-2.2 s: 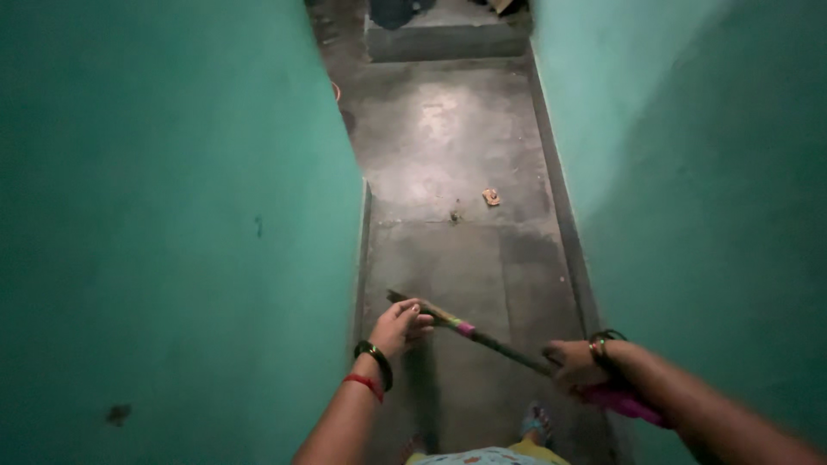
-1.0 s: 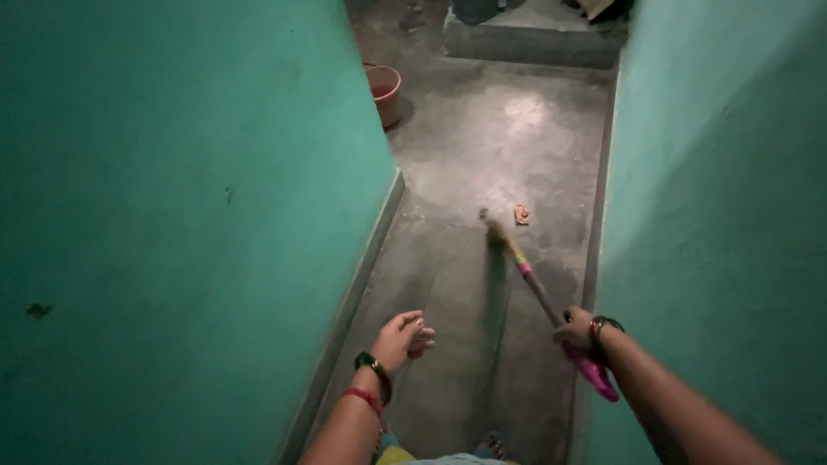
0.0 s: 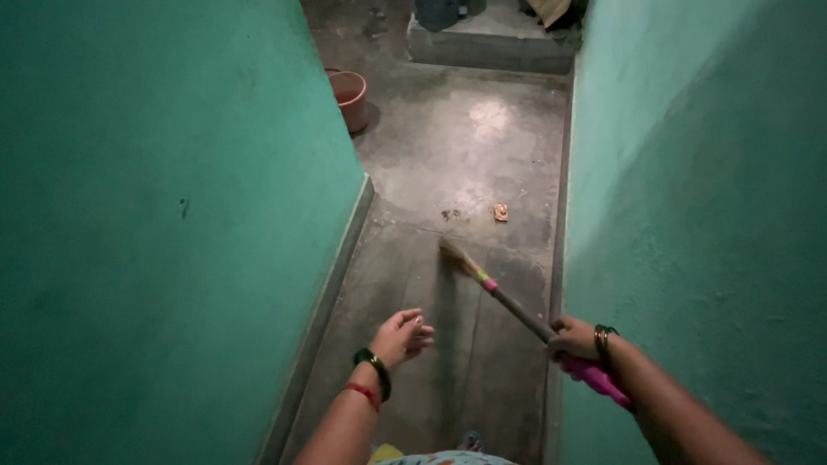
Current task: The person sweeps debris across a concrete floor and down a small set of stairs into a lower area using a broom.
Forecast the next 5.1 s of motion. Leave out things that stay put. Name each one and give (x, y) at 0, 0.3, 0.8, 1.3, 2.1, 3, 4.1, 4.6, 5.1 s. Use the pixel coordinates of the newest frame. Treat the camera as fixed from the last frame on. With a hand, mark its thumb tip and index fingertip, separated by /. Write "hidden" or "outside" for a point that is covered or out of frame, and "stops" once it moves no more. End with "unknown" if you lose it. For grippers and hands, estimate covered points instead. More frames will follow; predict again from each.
grass broom with pink handle: (514, 306) (539, 299) (539, 311) (488, 335) (443, 334) (458, 261) (461, 273) (417, 261) (433, 244)
left hand: (418, 319)/(421, 313) (419, 320)/(422, 314) (415, 324)/(419, 318) (368, 329)/(375, 323) (299, 304)/(310, 298) (330, 269)/(336, 267) (362, 204)/(367, 202) (348, 166)/(356, 169) (348, 155)/(358, 156)
right hand: (549, 349)/(549, 337) (544, 346)/(550, 340) (545, 342)/(542, 347) (489, 368)/(487, 376) (513, 319)/(512, 300) (511, 285)/(514, 279) (515, 295)/(515, 289) (455, 303)/(468, 292) (455, 290)/(470, 279)

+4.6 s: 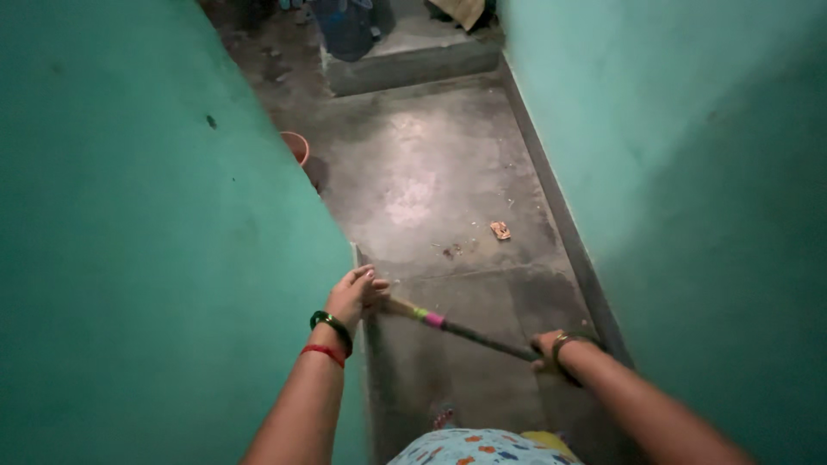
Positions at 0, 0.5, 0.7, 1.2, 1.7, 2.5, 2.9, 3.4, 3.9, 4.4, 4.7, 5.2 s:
grass broom with pink handle: (470, 335) (477, 308) (464, 329) (504, 303) (547, 306) (519, 304) (471, 317) (525, 291) (547, 351) (546, 339) (577, 366) (586, 358)
left hand: (368, 273)/(373, 269) (367, 264)/(373, 257) (370, 263)/(377, 256) (386, 268)/(391, 262) (409, 271)/(414, 265) (400, 274)/(404, 269) (401, 276)/(405, 271) (397, 285)/(401, 280) (425, 285)/(429, 279) (435, 296)/(438, 290) (452, 299)/(455, 292) (469, 303)/(470, 296)
right hand: (537, 367)/(540, 347) (529, 352)/(533, 331) (515, 362)/(520, 345) (562, 342)/(563, 322) (612, 327)/(607, 319) (571, 344)/(568, 324) (532, 335)/(529, 323) (572, 338)/(578, 317) (609, 386)/(608, 358) (608, 387)/(612, 363) (635, 411)/(641, 393) (655, 409)/(656, 392)

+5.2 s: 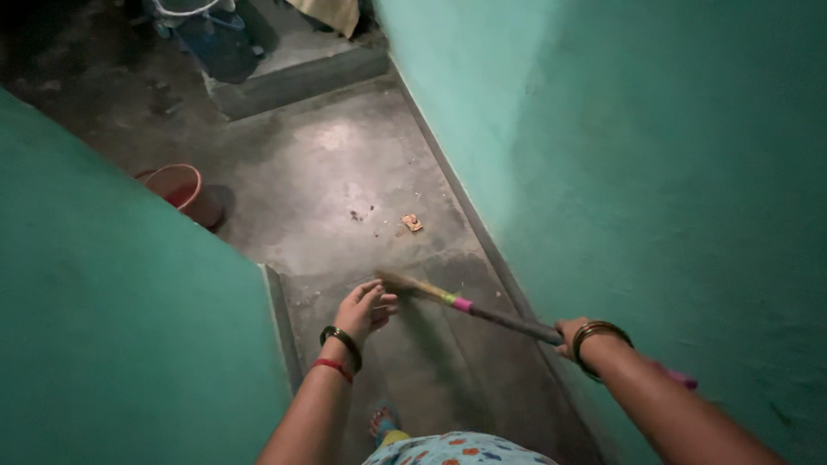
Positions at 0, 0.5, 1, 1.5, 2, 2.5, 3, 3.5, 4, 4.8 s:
grass broom with pink handle: (499, 318) (525, 298) (533, 295) (549, 304) (548, 260) (501, 284) (431, 255) (444, 236) (475, 229) (455, 231)
left hand: (377, 289)/(381, 283) (399, 297)/(399, 290) (401, 304)/(402, 298) (411, 297)/(412, 291) (425, 296)/(425, 289) (389, 293)/(391, 288) (324, 269)/(331, 265) (324, 263)/(329, 261) stops
right hand: (561, 350)/(563, 335) (587, 341)/(587, 323) (585, 323)/(583, 309) (606, 329)/(608, 314) (583, 313)/(591, 321) (487, 293)/(489, 297) (426, 275)/(428, 280) (438, 222)/(436, 225) (465, 253)/(465, 258) (460, 261)/(470, 250)

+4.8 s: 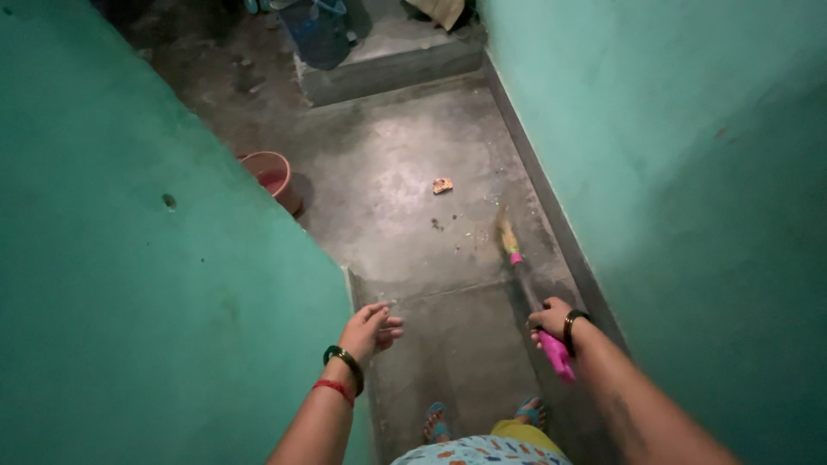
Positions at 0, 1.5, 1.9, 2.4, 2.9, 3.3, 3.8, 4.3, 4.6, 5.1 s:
grass broom with pink handle: (526, 283) (506, 303) (485, 279) (467, 309) (480, 283) (506, 343) (524, 299) (484, 339) (478, 309) (494, 311)
left hand: (383, 309)/(388, 305) (383, 312)/(388, 308) (385, 310)/(390, 306) (383, 313)/(387, 308) (380, 313)/(383, 308) (381, 310)/(386, 306) (373, 316)/(376, 313) (343, 298)/(348, 293) (351, 301)/(354, 297) (368, 293)/(371, 290)
right hand: (530, 321)/(539, 305) (495, 329)/(497, 334) (501, 321)/(501, 315) (460, 326)/(460, 330) (535, 363)/(518, 312) (575, 374)/(564, 346) (582, 366)/(576, 326) (549, 379)/(538, 348) (532, 367)/(529, 334) (553, 353)/(546, 327)

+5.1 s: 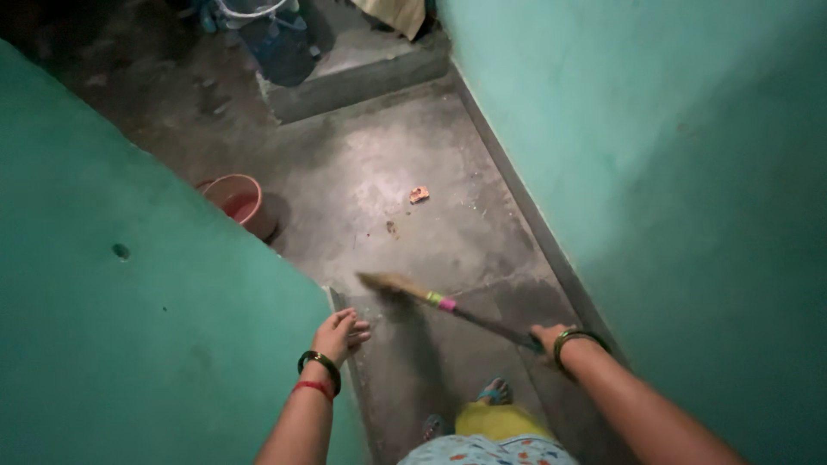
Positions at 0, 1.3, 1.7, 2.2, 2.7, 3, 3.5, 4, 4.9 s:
grass broom with pink handle: (481, 320) (491, 270) (485, 269) (487, 237) (473, 233) (455, 252) (458, 227) (446, 266) (484, 250)
left hand: (352, 314)/(355, 310) (395, 279)/(395, 277) (384, 288)/(384, 287) (392, 259)/(393, 259) (380, 254)/(381, 253) (365, 250)/(367, 250) (322, 230)/(325, 231) (336, 216)/(339, 216) (359, 207)/(362, 209)
right hand: (542, 358)/(534, 332) (570, 299)/(548, 275) (548, 297)/(532, 277) (545, 288)/(543, 264) (541, 274)/(532, 251) (531, 269)/(515, 254) (518, 261)/(512, 241) (510, 267)/(503, 260) (534, 285)/(535, 263)

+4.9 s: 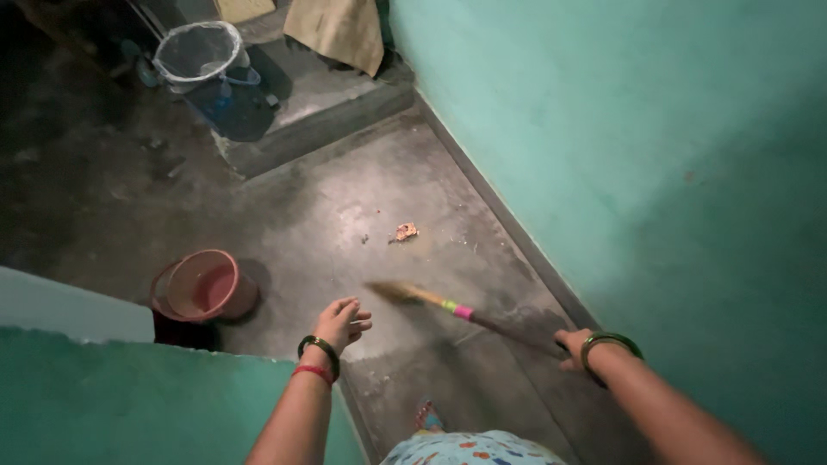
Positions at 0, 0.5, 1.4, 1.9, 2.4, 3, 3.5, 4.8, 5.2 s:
grass broom with pink handle: (499, 329) (520, 348) (534, 371) (538, 332) (508, 383) (527, 337) (562, 326) (445, 240) (470, 248)
left hand: (355, 303)/(357, 301) (364, 322)/(365, 318) (375, 353)/(376, 347) (384, 352)/(384, 347) (398, 347)/(398, 340) (370, 361)/(370, 356) (433, 321)/(432, 317) (404, 258)/(405, 265) (359, 265)/(360, 270)
right hand: (562, 367)/(555, 337) (597, 385)/(587, 354) (616, 399)/(601, 369) (610, 390)/(604, 360) (588, 416)/(575, 384) (597, 394)/(588, 359) (617, 392)/(625, 365) (437, 258)/(441, 261) (465, 296)/(485, 281)

